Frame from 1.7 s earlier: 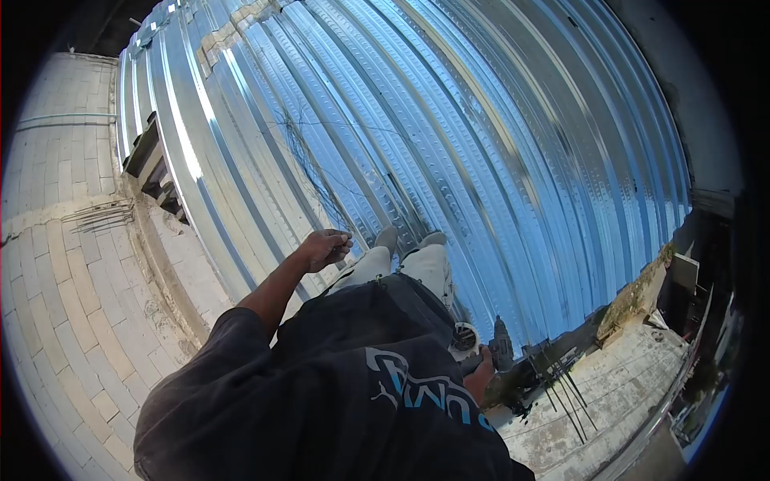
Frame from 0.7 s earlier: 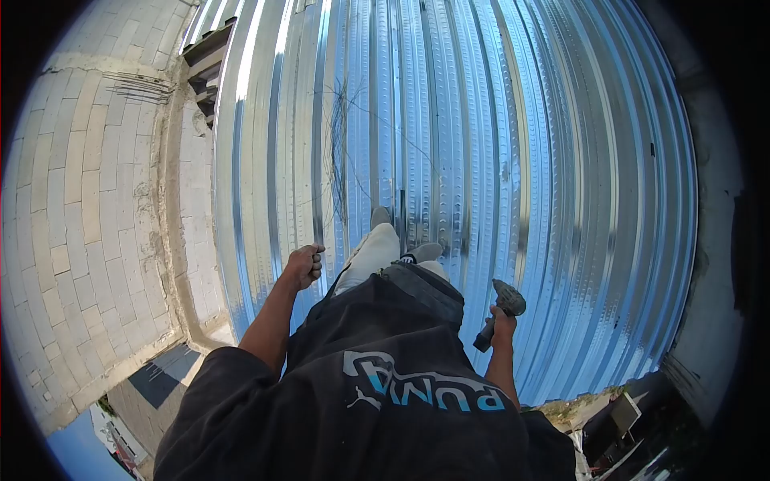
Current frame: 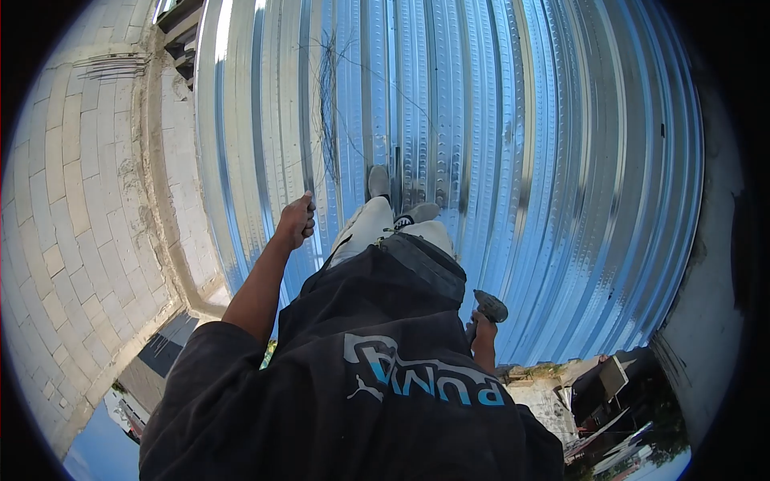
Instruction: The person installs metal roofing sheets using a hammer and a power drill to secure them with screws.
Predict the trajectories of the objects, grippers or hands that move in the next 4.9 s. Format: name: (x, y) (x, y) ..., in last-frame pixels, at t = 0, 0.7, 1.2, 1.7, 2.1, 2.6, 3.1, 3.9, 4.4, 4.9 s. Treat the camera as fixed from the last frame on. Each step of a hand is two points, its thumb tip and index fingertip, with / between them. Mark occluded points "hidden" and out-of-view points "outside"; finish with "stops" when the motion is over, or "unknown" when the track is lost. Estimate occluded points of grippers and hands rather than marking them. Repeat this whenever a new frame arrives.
gray cordless power drill: (488, 308) (486, 252) (482, 209) outside outside outside hidden hidden hidden outside
left hand: (308, 191)/(310, 208) (280, 185)/(286, 184) (312, 56)/(320, 63) (275, 6)/(276, 7) outside outside unknown
right hand: (475, 312)/(478, 310) (470, 261)/(477, 261) (465, 213)/(473, 221) outside/(506, 5) outside outside unknown

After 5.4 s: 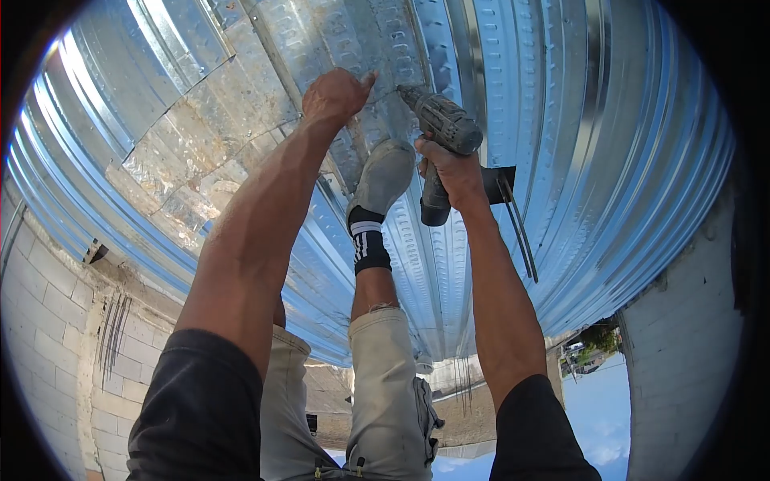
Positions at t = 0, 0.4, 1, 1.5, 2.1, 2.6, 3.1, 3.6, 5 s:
gray cordless power drill: (445, 126) (438, 112) (419, 127) (394, 125) (381, 127) (383, 114) (389, 94) (388, 113) (387, 125)
left hand: (377, 79)/(350, 95) (377, 78)/(351, 95) (375, 77)/(351, 94) (378, 72)/(351, 97) (377, 73)/(349, 96) (377, 74)/(349, 94) (377, 75)/(352, 96) (396, 79)/(382, 119) (390, 111)/(379, 137)
right hand: (418, 145)/(426, 133) (410, 134)/(420, 127) (395, 149)/(407, 144) (381, 154)/(405, 131) (368, 157)/(396, 129) (375, 140)/(400, 117) (397, 117)/(408, 111) (394, 133)/(405, 123) (397, 145)/(411, 126)

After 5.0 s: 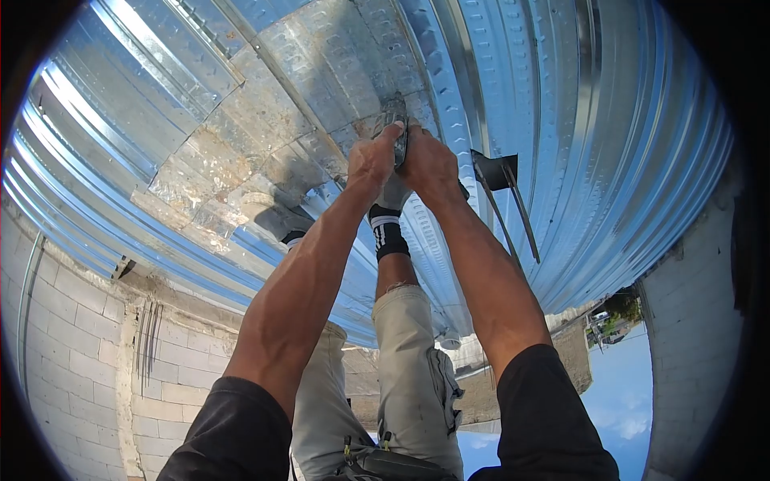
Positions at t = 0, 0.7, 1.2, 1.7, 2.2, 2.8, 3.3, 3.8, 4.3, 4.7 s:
gray cordless power drill: (395, 137) (400, 135) (405, 123) (400, 130) (404, 121) (400, 115) (399, 120) (426, 159) (429, 264) (418, 265)
left hand: (395, 126)/(389, 147) (405, 125)/(386, 149) (421, 128)/(397, 148) (402, 124)/(394, 144) (406, 105)/(397, 120) (403, 113)/(392, 135) (408, 119)/(395, 142) (362, 172)/(373, 169) (337, 187)/(350, 193) (335, 196)/(348, 196)
right hand: (405, 155)/(415, 135) (408, 156)/(419, 132) (411, 159)/(423, 132) (408, 155)/(419, 127) (407, 138)/(417, 127) (409, 148)/(418, 121) (409, 153)/(420, 126) (417, 182)/(431, 160) (407, 296)/(413, 264) (397, 296)/(401, 267)

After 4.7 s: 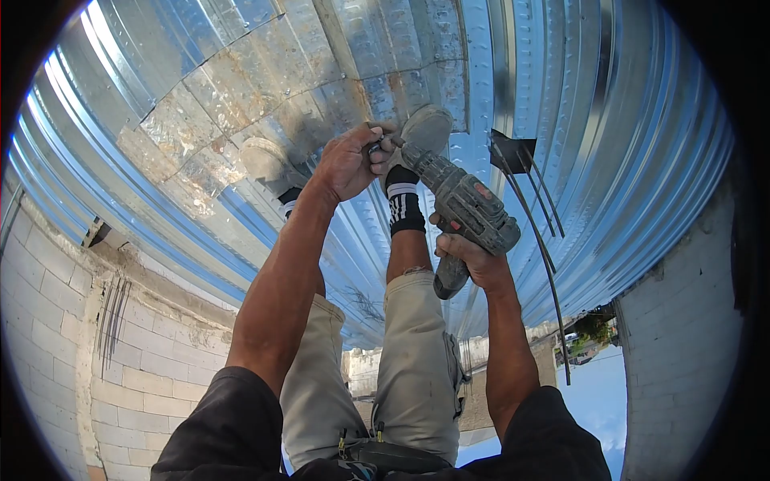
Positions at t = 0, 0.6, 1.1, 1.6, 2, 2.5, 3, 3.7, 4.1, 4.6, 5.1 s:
gray cordless power drill: (468, 208) (450, 201) (454, 195) (439, 164) (425, 118) (400, 115) (399, 110) (394, 96) (391, 89) stops
handful of small metal screws: (374, 147) (360, 153) hidden hidden hidden hidden hidden hidden hidden hidden hidden
left hand: (380, 122)/(392, 128) (366, 129)/(376, 145) (365, 132)/(374, 147) (384, 96)/(397, 106) (396, 78)/(407, 76) (372, 94)/(381, 96) (399, 87)/(407, 97) (381, 81)/(363, 94) (380, 75)/(359, 83) (372, 65)/(359, 80) (380, 68)/(366, 82)
right hand: (442, 242)/(444, 212) (429, 238)/(432, 204) (440, 239)/(434, 210) (415, 196)/(427, 179) (412, 143)/(429, 119) (398, 145)/(416, 110) (399, 142)/(416, 111) (392, 122)/(409, 105) (389, 117)/(405, 102) (383, 113)/(403, 96) (399, 114)/(411, 95)

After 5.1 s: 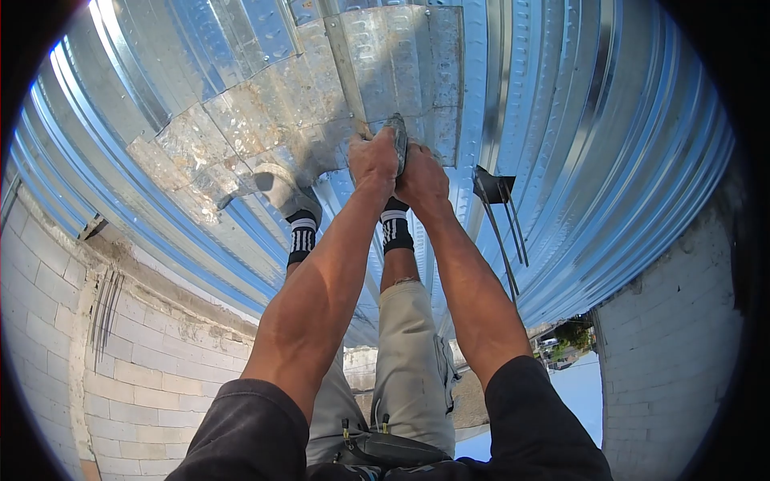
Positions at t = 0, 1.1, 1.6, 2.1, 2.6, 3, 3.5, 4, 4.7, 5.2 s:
gray cordless power drill: (397, 143) (401, 145) (396, 149) (399, 148) (393, 148) (394, 148) (386, 150) (390, 148) (404, 187) (527, 312)
left hand: (388, 130)/(374, 135) (390, 133)/(382, 134) (384, 137)/(377, 137) (388, 136)/(377, 139) (382, 133)/(375, 138) (382, 135)/(377, 138) (374, 137)/(370, 140) (378, 135)/(372, 138) (288, 188)/(297, 187) (434, 235)/(439, 221)
right hand: (399, 170)/(411, 152) (406, 172)/(417, 153) (400, 172)/(412, 152) (403, 174)/(413, 154) (399, 170)/(411, 151) (400, 173)/(411, 153) (390, 171)/(403, 155) (390, 172)/(404, 153) (389, 220)/(397, 199) (495, 352)/(503, 317)

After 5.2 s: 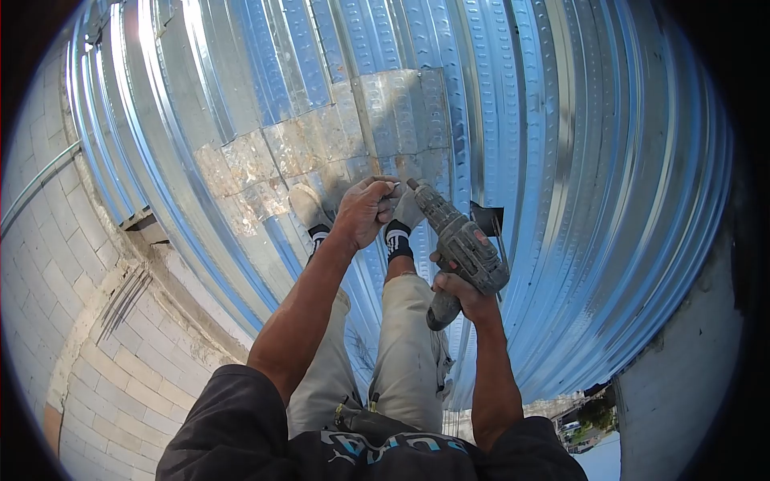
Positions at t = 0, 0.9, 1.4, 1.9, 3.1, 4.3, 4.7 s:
gray cordless power drill: (464, 244) (493, 202) (479, 240) (455, 186) (397, 84) stops
handful of small metal screws: (387, 197) (377, 134) (407, 163) (396, 142) hidden hidden hidden
left hand: (388, 185)/(395, 182) (386, 111)/(391, 114) (404, 136)/(413, 139) (395, 116)/(403, 119) (396, 67)/(402, 88) (395, 75)/(397, 84) (396, 72)/(398, 82)
right hand: (439, 279)/(446, 252) (461, 246)/(468, 199) (442, 281)/(453, 243) (422, 215)/(431, 196) (394, 100)/(408, 86) (389, 102)/(405, 90) (393, 101)/(409, 85)

